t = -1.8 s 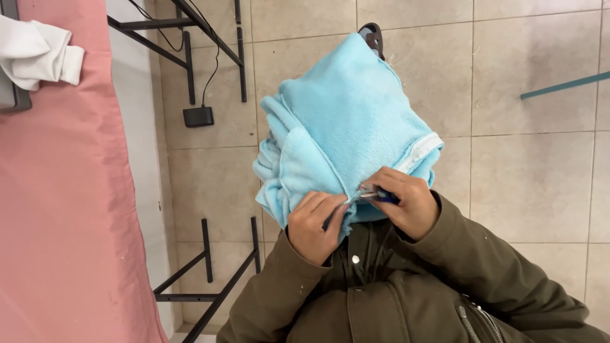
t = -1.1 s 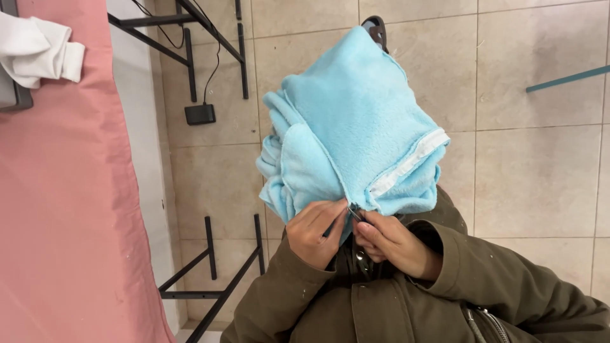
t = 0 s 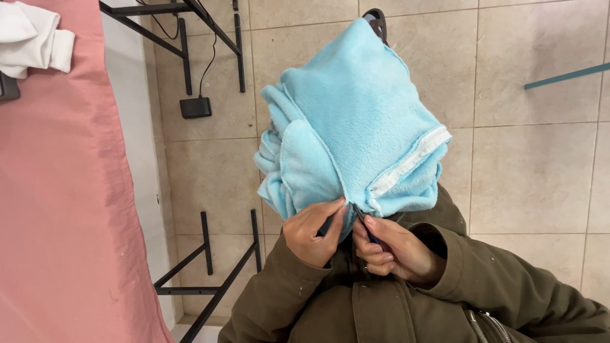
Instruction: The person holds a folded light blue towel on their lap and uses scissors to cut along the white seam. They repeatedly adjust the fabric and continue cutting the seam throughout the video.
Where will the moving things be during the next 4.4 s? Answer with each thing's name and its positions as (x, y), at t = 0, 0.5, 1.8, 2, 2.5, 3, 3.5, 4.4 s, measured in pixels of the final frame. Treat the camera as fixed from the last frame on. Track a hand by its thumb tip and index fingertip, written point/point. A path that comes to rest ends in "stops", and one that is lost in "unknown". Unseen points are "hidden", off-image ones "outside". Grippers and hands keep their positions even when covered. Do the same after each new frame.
light blue fleece towel: (348, 124) (348, 127) (344, 134) (341, 136) (341, 139) (346, 130) (349, 128) (335, 134)
small dark blue scissors (thread snips): (364, 223) (364, 220) (363, 192) (383, 186) (397, 183) (365, 231) (362, 215) (354, 206)
left hand: (342, 206)/(341, 197) (346, 213)/(346, 199) (324, 198)/(324, 193) (329, 202)/(329, 192) (324, 206)/(326, 189) (344, 206)/(335, 179) (331, 215)/(338, 195) (330, 222)/(335, 203)
right hand: (371, 216)/(369, 237) (367, 211)/(364, 234) (362, 201)/(362, 185) (370, 200)/(371, 188) (383, 196)/(389, 187) (370, 222)/(371, 246) (363, 200)/(356, 222) (355, 194)/(354, 215)

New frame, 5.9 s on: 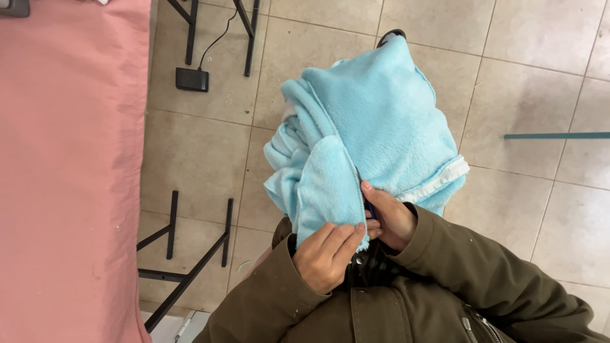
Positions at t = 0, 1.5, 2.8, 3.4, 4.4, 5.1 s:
light blue fleece towel: (364, 141) (356, 146) (374, 148) (355, 166) (371, 143) (382, 149)
small dark blue scissors (thread snips): (368, 200) (382, 175) (463, 207) (433, 87) (400, 232) (393, 267)
left hand: (349, 244)/(360, 223) (311, 236)/(301, 190) (323, 263)/(340, 227) (316, 247)/(306, 205) (373, 237)/(365, 208) (375, 246)/(370, 239)
right hand: (367, 182)/(364, 207) (382, 185)/(386, 163) (455, 209)/(436, 207) (419, 91)/(424, 74) (409, 230)/(400, 215) (392, 254)/(385, 270)

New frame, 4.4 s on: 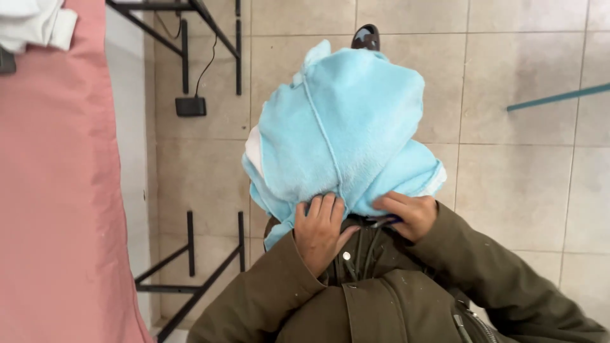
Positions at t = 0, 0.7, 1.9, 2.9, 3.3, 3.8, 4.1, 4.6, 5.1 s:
light blue fleece towel: (338, 138) (347, 142) (342, 147) (339, 150) stops
small dark blue scissors (thread snips): (381, 221) (380, 257) (366, 248) (363, 235) (360, 229) (359, 222) (359, 220) (359, 214) (355, 213)
left hand: (356, 229)/(341, 201) (355, 237)/(348, 231) (360, 250)/(351, 234) (363, 257)/(352, 246) (354, 258)/(355, 247) (357, 262)/(355, 253) (357, 263)/(356, 254) (360, 267)/(358, 261) (359, 269)/(357, 265)
right hand: (391, 218)/(378, 204) (377, 244)/(373, 262) (367, 235)/(356, 244) (364, 226)/(346, 229) (365, 220)/(344, 213) (364, 214)/(344, 212) (361, 210)/(340, 208) (362, 202)/(339, 204) (360, 202)/(343, 213)

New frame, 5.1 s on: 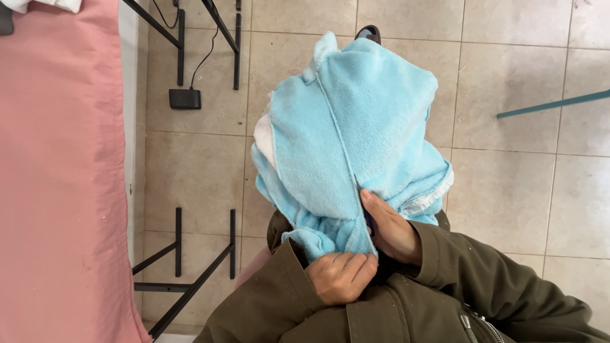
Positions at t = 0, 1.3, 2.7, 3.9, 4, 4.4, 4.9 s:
light blue fleece towel: (349, 143) (350, 146) (365, 103) (369, 150) (368, 150) (363, 148) (361, 146)
small dark blue scissors (thread snips): (364, 206) (365, 203) outside (382, 246) (381, 242) (379, 231) (383, 237)
left hand: (370, 261)/(367, 257) (371, 265)/(367, 265) (242, 30)/outside (368, 228)/(364, 217) (369, 232)/(365, 223) (365, 239)/(368, 225) (358, 241)/(362, 231)
right hand: (369, 195)/(351, 205) (367, 185)/(357, 207) outside (381, 234)/(373, 251) (381, 226)/(375, 246) (383, 222)/(379, 245) (385, 227)/(382, 248)

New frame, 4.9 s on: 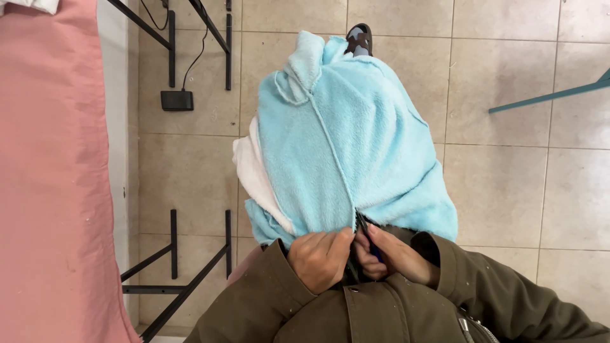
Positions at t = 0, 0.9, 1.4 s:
small dark blue scissors (thread snips): (368, 235) (365, 225) (364, 219)
left hand: (343, 240)/(346, 230) (351, 251)/(354, 239) (359, 255)/(356, 247)
right hand: (371, 225)/(368, 246) (366, 212)/(364, 235) (365, 206)/(354, 222)

